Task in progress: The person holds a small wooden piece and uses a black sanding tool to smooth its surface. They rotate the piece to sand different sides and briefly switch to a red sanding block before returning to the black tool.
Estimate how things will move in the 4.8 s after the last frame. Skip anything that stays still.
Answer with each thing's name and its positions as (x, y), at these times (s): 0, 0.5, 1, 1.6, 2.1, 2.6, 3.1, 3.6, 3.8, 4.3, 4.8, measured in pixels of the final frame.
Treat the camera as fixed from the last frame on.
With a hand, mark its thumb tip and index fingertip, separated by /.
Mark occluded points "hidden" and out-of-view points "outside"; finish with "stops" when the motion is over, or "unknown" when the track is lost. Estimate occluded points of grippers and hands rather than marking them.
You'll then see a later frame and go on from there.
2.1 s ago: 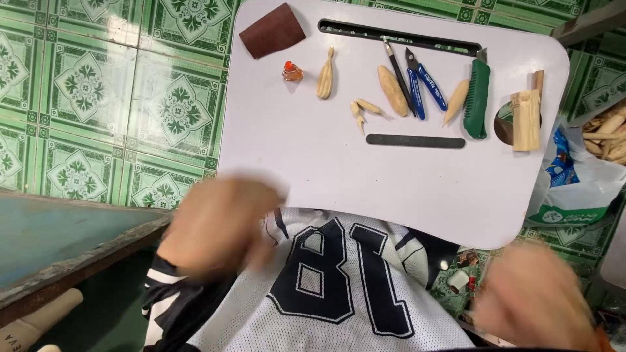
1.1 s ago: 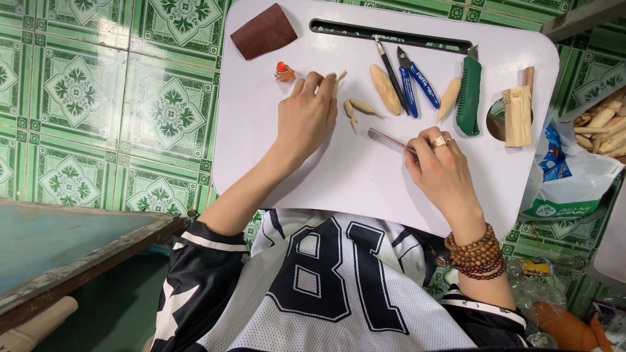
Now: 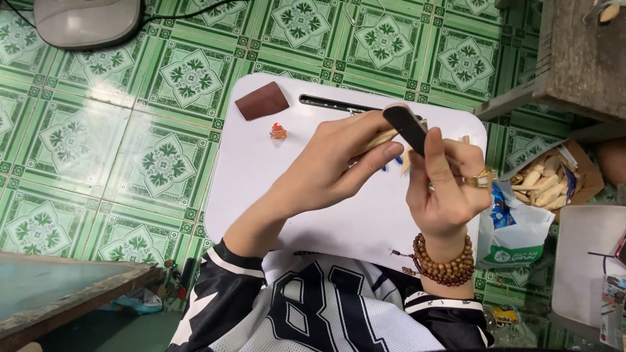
carved wooden piece with a narrow neck: (383, 137) (384, 138) (371, 159) (380, 148) (378, 151) (377, 155) (376, 158) (373, 158) (373, 158) (365, 162) (355, 165)
black sanding stick: (416, 139) (463, 124) (416, 127) (451, 125) (405, 136) (410, 137) (426, 127) (429, 125) (429, 125) (438, 147) (419, 135)
left hand: (397, 148)/(408, 128) (392, 144)/(414, 109) (401, 153)/(414, 124) (399, 151)/(419, 122) (407, 161)/(423, 122) (407, 167)/(424, 130) (405, 171)/(420, 127) (402, 169)/(417, 129) (401, 166)/(416, 127) (392, 164)/(412, 133) (391, 164)/(408, 133)
right hand: (416, 151)/(436, 133) (452, 155)/(480, 120) (421, 149)/(433, 129) (450, 153)/(469, 126) (415, 156)/(418, 134) (423, 157)/(426, 140) (435, 150)/(443, 135) (431, 154)/(445, 136) (432, 153)/(446, 132) (437, 170)/(460, 142) (420, 161)/(440, 137)

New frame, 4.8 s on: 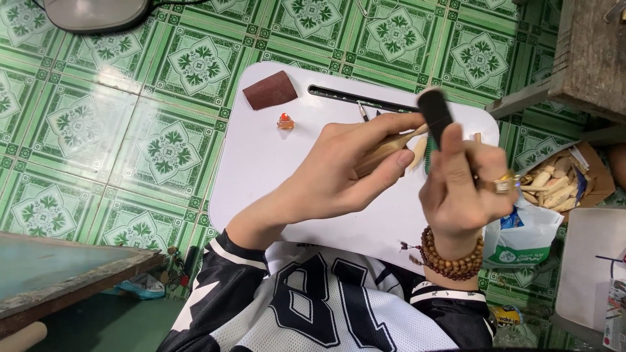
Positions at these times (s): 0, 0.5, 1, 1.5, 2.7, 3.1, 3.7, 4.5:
carved wooden piece with a narrow neck: (389, 147) (388, 146) (390, 144) (388, 138) (389, 135) (391, 139) (397, 134) (396, 119)
black sanding stick: (441, 125) (432, 124) (423, 132) (430, 121) (435, 119) (407, 133) (424, 121) (434, 136)
left hand: (408, 156)/(427, 124) (411, 155)/(425, 124) (407, 152)/(416, 142) (407, 146)/(414, 125) (409, 155)/(418, 124) (396, 158)/(431, 122) (380, 160)/(427, 116) (393, 138)/(416, 102)
right hand: (436, 155)/(460, 130) (432, 150)/(449, 132) (421, 153)/(434, 137) (423, 147)/(447, 132) (433, 152)/(453, 128) (420, 155)/(424, 135) (424, 150)/(439, 129) (434, 149)/(449, 116)

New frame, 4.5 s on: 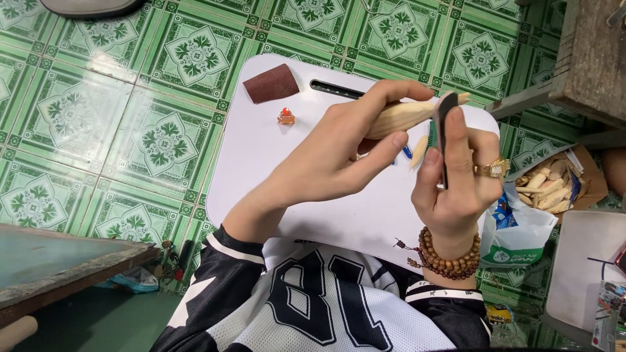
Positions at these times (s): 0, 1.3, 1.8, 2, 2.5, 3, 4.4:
black sanding stick: (442, 135) (443, 144) (444, 143) (447, 142) (454, 142) (443, 147) (439, 153)
left hand: (403, 136)/(427, 99) (403, 151)/(426, 106) (402, 151)/(428, 108) (396, 155)/(427, 106) (393, 159)/(430, 105) (388, 163)/(430, 103) (393, 165)/(438, 107)
right hand: (441, 148)/(459, 115) (423, 145)/(439, 123) (427, 145)/(439, 123) (429, 146)/(442, 119) (439, 141)/(448, 117) (423, 143)/(440, 123) (427, 148)/(433, 135)

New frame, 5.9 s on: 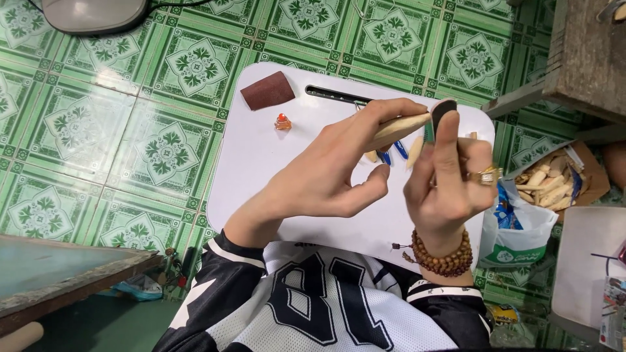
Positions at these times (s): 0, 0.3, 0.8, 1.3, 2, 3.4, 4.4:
black sanding stick: (437, 125) (432, 125) (430, 142) (435, 151) (443, 152) (449, 145) (427, 156)
right hand: (439, 141)/(454, 118) (436, 144)/(445, 126) (421, 150)/(429, 135) (425, 156)/(432, 138) (429, 161)/(442, 138) (437, 149)/(441, 124) (413, 144)/(420, 134)

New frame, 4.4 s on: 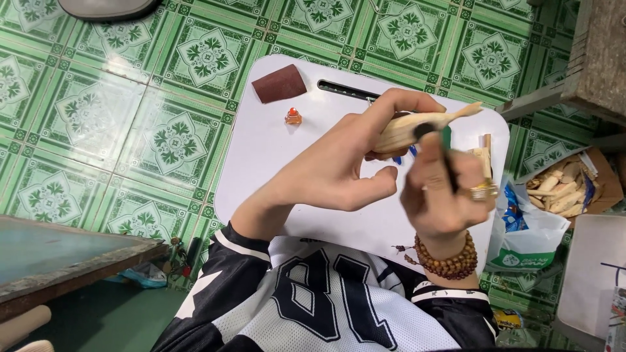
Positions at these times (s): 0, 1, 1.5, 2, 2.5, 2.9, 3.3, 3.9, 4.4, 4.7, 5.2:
carved wooden piece with a narrow neck: (411, 127) (411, 125) (422, 123) (430, 120) (430, 124) (424, 131) (424, 133) (419, 133) (433, 123) (423, 127) (437, 129)
black sanding stick: (443, 156) (437, 157) (418, 160) (423, 156) (437, 157) (474, 143) (481, 149) (465, 153) (429, 161) (456, 151) (457, 138)
left hand: (388, 173)/(436, 115) (394, 172)/(434, 114) (395, 169)/(438, 115) (399, 167)/(442, 109) (397, 170)/(443, 111) (396, 172)/(442, 117) (411, 172)/(443, 116) (410, 166)/(438, 115) (406, 175)/(441, 109) (396, 177)/(440, 107) (421, 152)/(454, 109)
right hand: (428, 144)/(437, 134) (421, 151)/(427, 136) (406, 156)/(406, 142) (410, 153)/(411, 136) (420, 149)/(424, 137) (459, 142)/(477, 123) (458, 143)/(480, 128) (448, 155)/(459, 133) (416, 158)/(415, 141) (439, 145)/(451, 127) (455, 150)/(475, 125)

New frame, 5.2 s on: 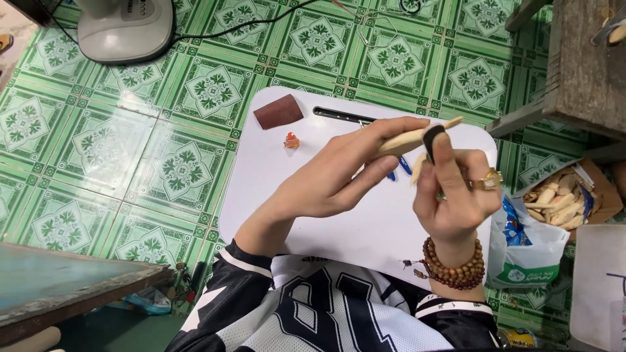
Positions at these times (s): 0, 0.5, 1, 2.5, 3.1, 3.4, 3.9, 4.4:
carved wooden piece with a narrow neck: (407, 141) (383, 136) (391, 127) (402, 131) stops
black sanding stick: (431, 150) (501, 147) (428, 160) (425, 159) (434, 164) (430, 173) (425, 178) (440, 166)
left hand: (395, 161)/(420, 123) (387, 149)/(388, 130) (384, 143)/(404, 128) (386, 143)/(412, 118) (389, 146)/(417, 113) (390, 143)/(424, 111) (386, 139)/(416, 110) (388, 140)/(419, 110)
right hand: (432, 160)/(443, 137) (490, 156)/(533, 127) (431, 172)/(427, 150) (431, 176)/(427, 148) (418, 167)/(420, 149) (413, 173)/(411, 156) (408, 176)/(396, 149) (418, 163)/(412, 145)

